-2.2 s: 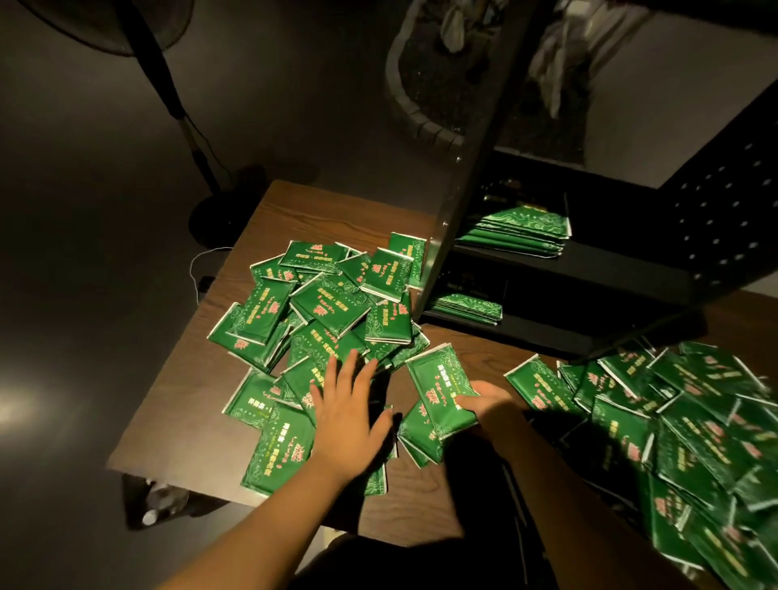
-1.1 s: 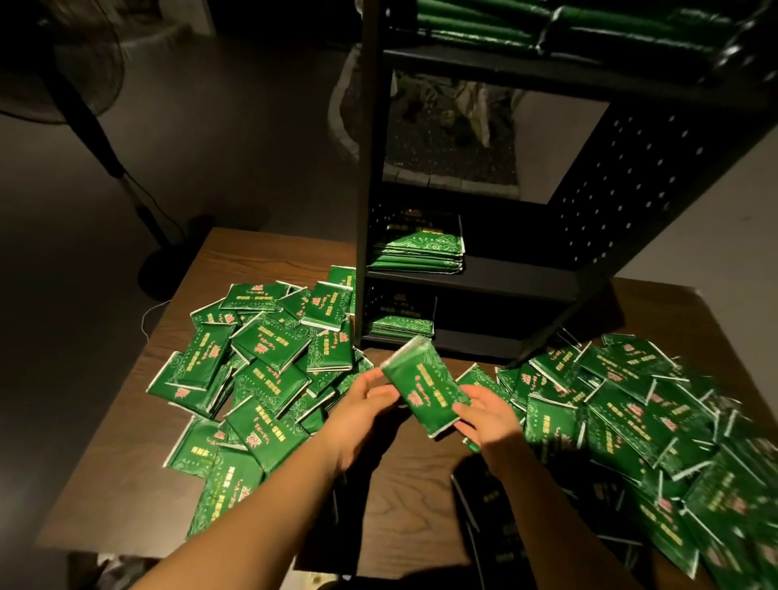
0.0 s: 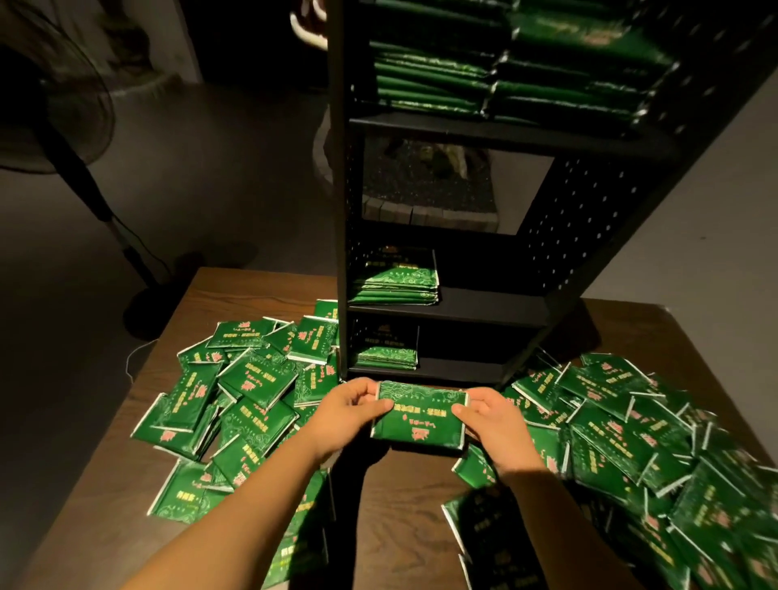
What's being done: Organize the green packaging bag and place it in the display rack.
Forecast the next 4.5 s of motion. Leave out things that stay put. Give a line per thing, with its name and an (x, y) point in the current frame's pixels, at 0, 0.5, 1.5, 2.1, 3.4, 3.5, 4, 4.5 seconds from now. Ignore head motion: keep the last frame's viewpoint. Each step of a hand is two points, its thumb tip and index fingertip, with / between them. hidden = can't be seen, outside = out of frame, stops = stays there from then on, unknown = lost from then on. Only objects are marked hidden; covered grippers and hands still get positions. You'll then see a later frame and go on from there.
stack of green packets: (419, 415) (478, 299) outside outside hidden hidden hidden hidden
left hand: (389, 404)/(369, 407) (440, 273)/(417, 289) (625, 59)/(643, 53) (615, 43)/(623, 30) (310, 342)/(315, 361) (305, 368)/(310, 388) (294, 560)/(306, 472) (292, 517)/(279, 467)
right hand: (453, 404)/(459, 396) (523, 296)/(523, 286) outside outside/(631, 15) (320, 358)/(314, 361) (314, 381)/(309, 383) (326, 489)/(344, 500) (314, 492)/(341, 474)

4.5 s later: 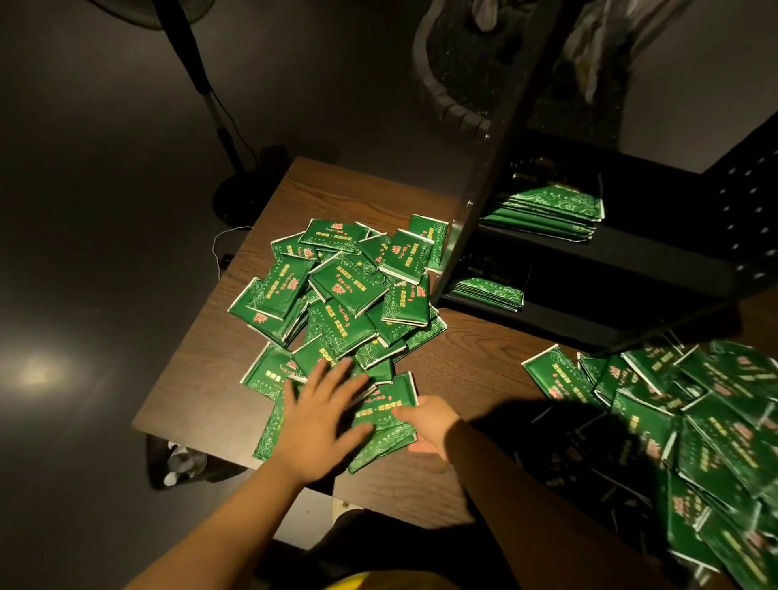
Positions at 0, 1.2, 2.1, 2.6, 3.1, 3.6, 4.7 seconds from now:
stack of green packets: (384, 416) (461, 391) (467, 391) (504, 363) (673, 259) outside outside
left hand: (370, 423)/(361, 374) (426, 410)/(428, 399) (432, 401)/(446, 375) (475, 364)/(478, 353) (618, 260)/(644, 239) outside unknown
right hand: (391, 406)/(414, 395) (480, 408)/(505, 379) (488, 413)/(497, 392) (528, 368)/(557, 351) (714, 262)/(713, 247) outside unknown

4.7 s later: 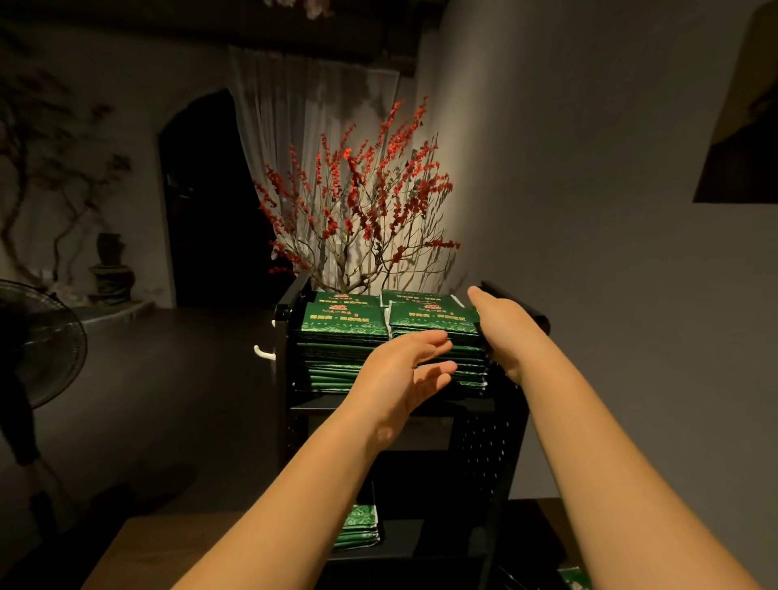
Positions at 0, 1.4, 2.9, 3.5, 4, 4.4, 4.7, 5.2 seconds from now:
left hand: (430, 344)/(450, 334) outside outside outside outside outside outside outside
right hand: (467, 286)/(465, 312) outside outside outside outside outside outside outside

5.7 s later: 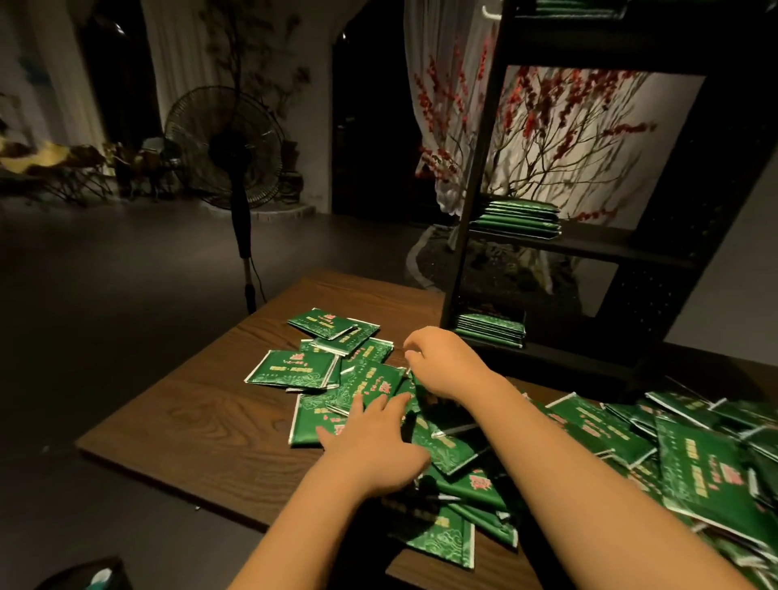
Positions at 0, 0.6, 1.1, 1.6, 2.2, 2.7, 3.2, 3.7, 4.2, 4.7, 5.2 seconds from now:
loose pile of green packets: (395, 420) (347, 386) (384, 416) (391, 435) (511, 331) stops
stack of green packets: hidden hidden hidden (362, 369) (402, 317) (467, 361) (498, 348) (512, 323) (527, 311) (547, 203) (534, 197)
left hand: (418, 447)/(409, 385) (349, 381)/(332, 357) (375, 407)/(354, 378) (321, 395)/(332, 371) (321, 320)/(325, 320) (433, 308)/(466, 337) (512, 349)/(509, 335) (473, 303)/(493, 305) (463, 284)/(481, 283) (504, 196)/(506, 199) (504, 226)/(506, 225)
right hand: (408, 348)/(405, 348) (329, 351)/(335, 329) (357, 378)/(378, 362) (386, 377)/(376, 357) (444, 301)/(426, 294) (486, 318)/(481, 331) (567, 291)/(537, 301) (533, 330)/(539, 315) (546, 313)/(562, 296) (588, 210)/(580, 202) (569, 187)/(569, 187)

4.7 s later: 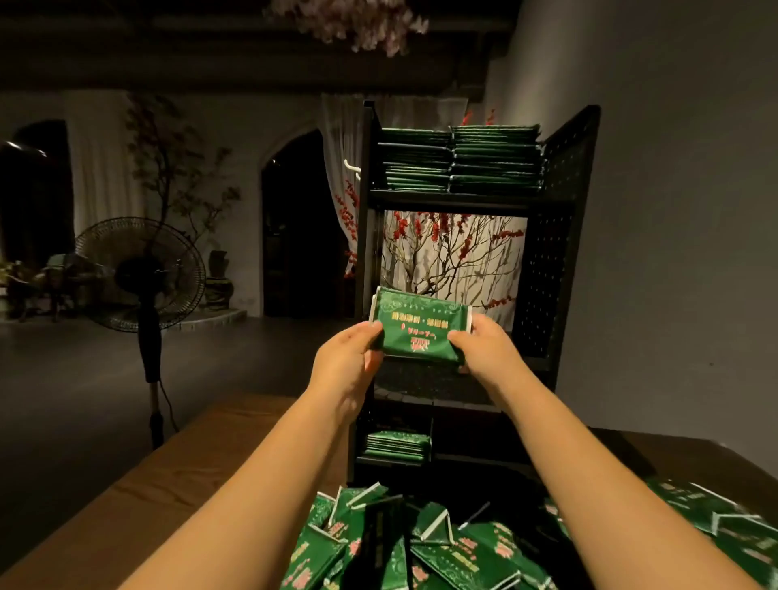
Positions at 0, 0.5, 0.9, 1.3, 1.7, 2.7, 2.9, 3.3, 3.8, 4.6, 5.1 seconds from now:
stack of green packets: (421, 326) (417, 315) (412, 319) (410, 320) stops
stack of green packets: hidden hidden hidden hidden hidden (375, 554) (379, 529) (345, 471) (310, 464) (371, 476) (383, 513)
left hand: (379, 327)/(384, 327) (390, 347)/(389, 348) (397, 336)/(399, 349) (400, 335)/(401, 347) (411, 354)/(416, 356) (356, 484)/(370, 476) (347, 481)/(365, 473) (346, 479)/(348, 470) (303, 470)/(305, 463) (379, 494)/(368, 509) (371, 509)/(352, 455)
right hand: (452, 332)/(446, 325) (441, 307)/(442, 306) (435, 306)/(437, 311) (429, 292)/(432, 308) (433, 353)/(429, 347) (411, 554)/(363, 521) (411, 523)/(377, 509) (392, 545)/(402, 481) (432, 474)/(426, 473) (398, 493)/(406, 468) (395, 510)/(416, 448)

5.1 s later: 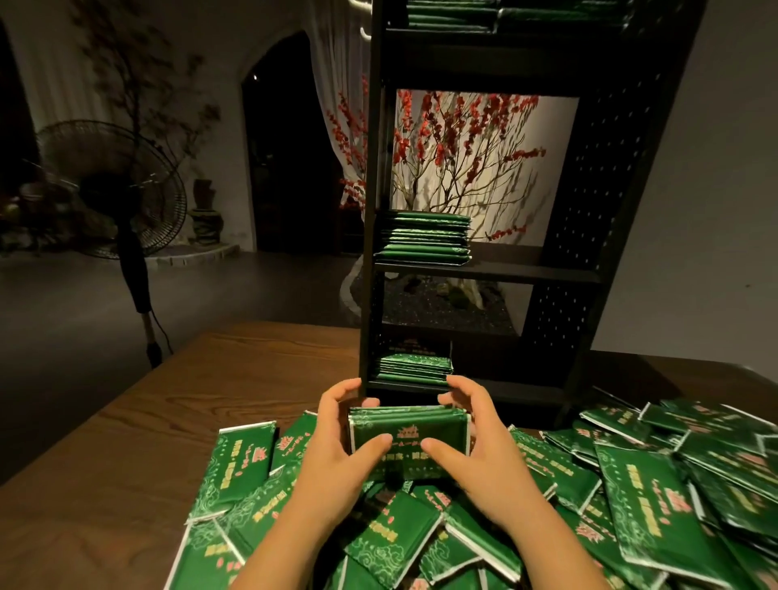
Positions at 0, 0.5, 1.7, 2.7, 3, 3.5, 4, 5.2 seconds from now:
stack of green packets: (408, 440) (409, 445) (453, 193) (439, 208) (428, 205) stops
stack of green packets: hidden hidden hidden hidden hidden hidden (387, 441) (388, 398)
left hand: (393, 435)/(368, 377) (384, 447)/(382, 389) (415, 202)/(423, 215) (405, 221)/(408, 221) (407, 231)/(417, 241) (425, 344)/(432, 345) (370, 445)/(345, 414) (363, 398)/(362, 387)
right hand: (419, 436)/(443, 370) (427, 443)/(435, 388) (487, 184)/(491, 190) (488, 201)/(469, 205) (496, 210)/(484, 206) (432, 345)/(429, 346) (444, 449)/(422, 417) (408, 376)/(406, 346)

